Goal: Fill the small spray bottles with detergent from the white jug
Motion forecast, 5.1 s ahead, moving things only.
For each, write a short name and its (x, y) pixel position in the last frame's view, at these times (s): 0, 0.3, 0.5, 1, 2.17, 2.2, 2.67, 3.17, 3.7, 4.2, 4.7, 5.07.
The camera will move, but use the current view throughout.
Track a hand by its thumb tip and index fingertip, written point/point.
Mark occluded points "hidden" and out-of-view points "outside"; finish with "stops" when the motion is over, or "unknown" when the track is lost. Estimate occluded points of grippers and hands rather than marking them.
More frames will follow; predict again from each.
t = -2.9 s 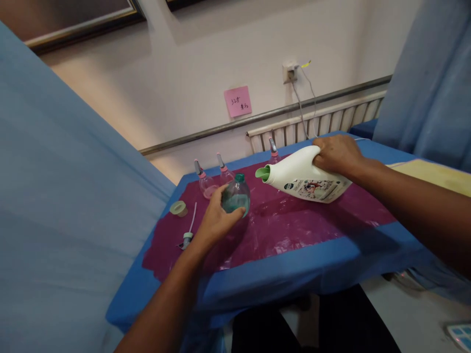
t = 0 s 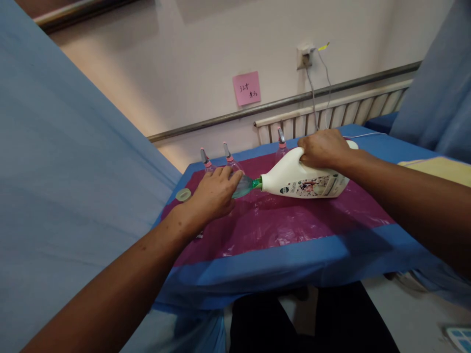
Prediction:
teal spray bottle: (240, 186) (240, 187) (240, 186) (240, 186) (241, 185) (241, 185) (241, 184) (243, 183) (246, 183) (248, 182) (251, 180) (252, 179)
left hand: (227, 198)/(243, 177) (226, 198)/(243, 177) (226, 198)/(242, 177) (229, 197)/(243, 178) (229, 195)/(242, 177) (229, 195)/(243, 177) (227, 191)/(243, 175) (227, 187)/(244, 173) (229, 184)/(246, 174) (232, 179)/(247, 172) (237, 175)/(252, 170) (238, 174)/(254, 169)

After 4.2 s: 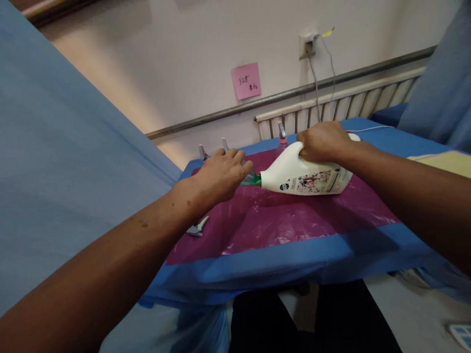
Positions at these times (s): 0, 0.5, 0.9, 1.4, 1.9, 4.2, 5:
white detergent jug: (308, 172) (308, 171) (311, 170) (318, 167) (341, 158) stops
teal spray bottle: (247, 179) (250, 177) (251, 176) (243, 167) (259, 170) (263, 186) (265, 188)
left hand: (230, 177)/(246, 169) (235, 173)/(251, 167) (236, 172)/(252, 166) (231, 179)/(246, 155) (263, 186)/(253, 159) (269, 199)/(251, 172) (271, 203)/(252, 175)

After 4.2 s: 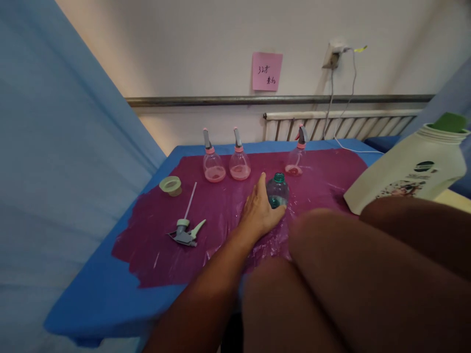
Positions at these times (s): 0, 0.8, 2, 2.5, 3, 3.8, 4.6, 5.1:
grey and green spray head: (184, 234) (184, 234) (195, 165) (308, 122) (286, 170) (283, 172) (277, 168) (277, 167)

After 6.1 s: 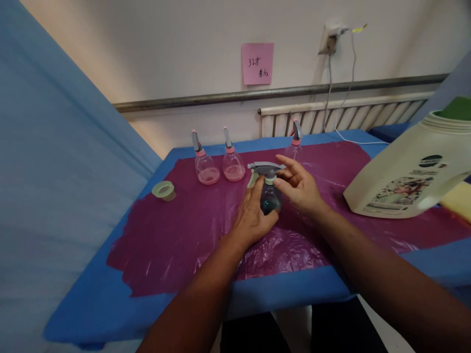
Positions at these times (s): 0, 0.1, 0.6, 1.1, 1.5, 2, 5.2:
teal spray bottle: (270, 199) (270, 199) (270, 199) (270, 199) (269, 199) (282, 170) (268, 153)
grey and green spray head: (266, 172) (266, 170) (266, 174) (267, 174) (266, 174) (287, 134) (270, 131)
left hand: (275, 210)/(264, 175) (275, 209)/(265, 175) (275, 209)/(269, 177) (277, 209)/(269, 175) (276, 210)/(268, 177) (268, 207)/(261, 177) (264, 192)/(263, 179)
right hand: (272, 181)/(274, 158) (269, 183)/(274, 158) (270, 181)/(271, 158) (270, 183)/(273, 156) (269, 184)/(275, 159) (276, 151)/(286, 143) unknown

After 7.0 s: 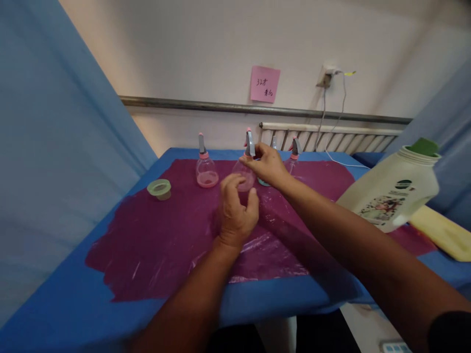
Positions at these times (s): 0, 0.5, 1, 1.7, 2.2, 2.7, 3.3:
pink spray bottle: (244, 175) (268, 202) stops
grey and pink spray head: (249, 144) (277, 175) (278, 175) (275, 177) stops
left hand: (251, 191)/(247, 180) (276, 210)/(265, 184) (280, 212)/(268, 193) (281, 211)/(268, 192) stops
right hand: (240, 159)/(248, 157) (265, 187)/(272, 184) (270, 190)/(275, 187) (273, 190)/(275, 180) (273, 190)/(276, 183) (276, 188)/(273, 182) (272, 189)/(277, 183)

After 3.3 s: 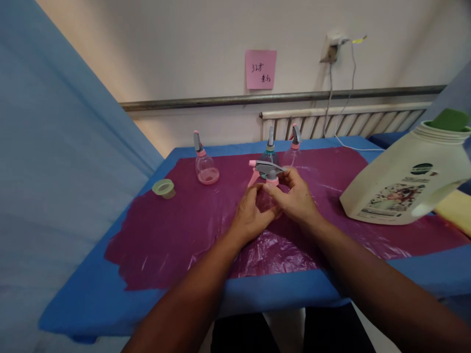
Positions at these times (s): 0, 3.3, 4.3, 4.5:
white detergent jug: (405, 177) (414, 182) (377, 178) (368, 175)
grey and pink spray head: (266, 172) hidden (181, 233) (181, 233)
left hand: (281, 206)/(269, 187) (172, 169)/(197, 167) (281, 211)/(267, 182) (279, 212)/(266, 184)
right hand: (266, 185)/(272, 178) (419, 182)/(424, 179) (376, 155)/(374, 156) (370, 156)/(362, 155)

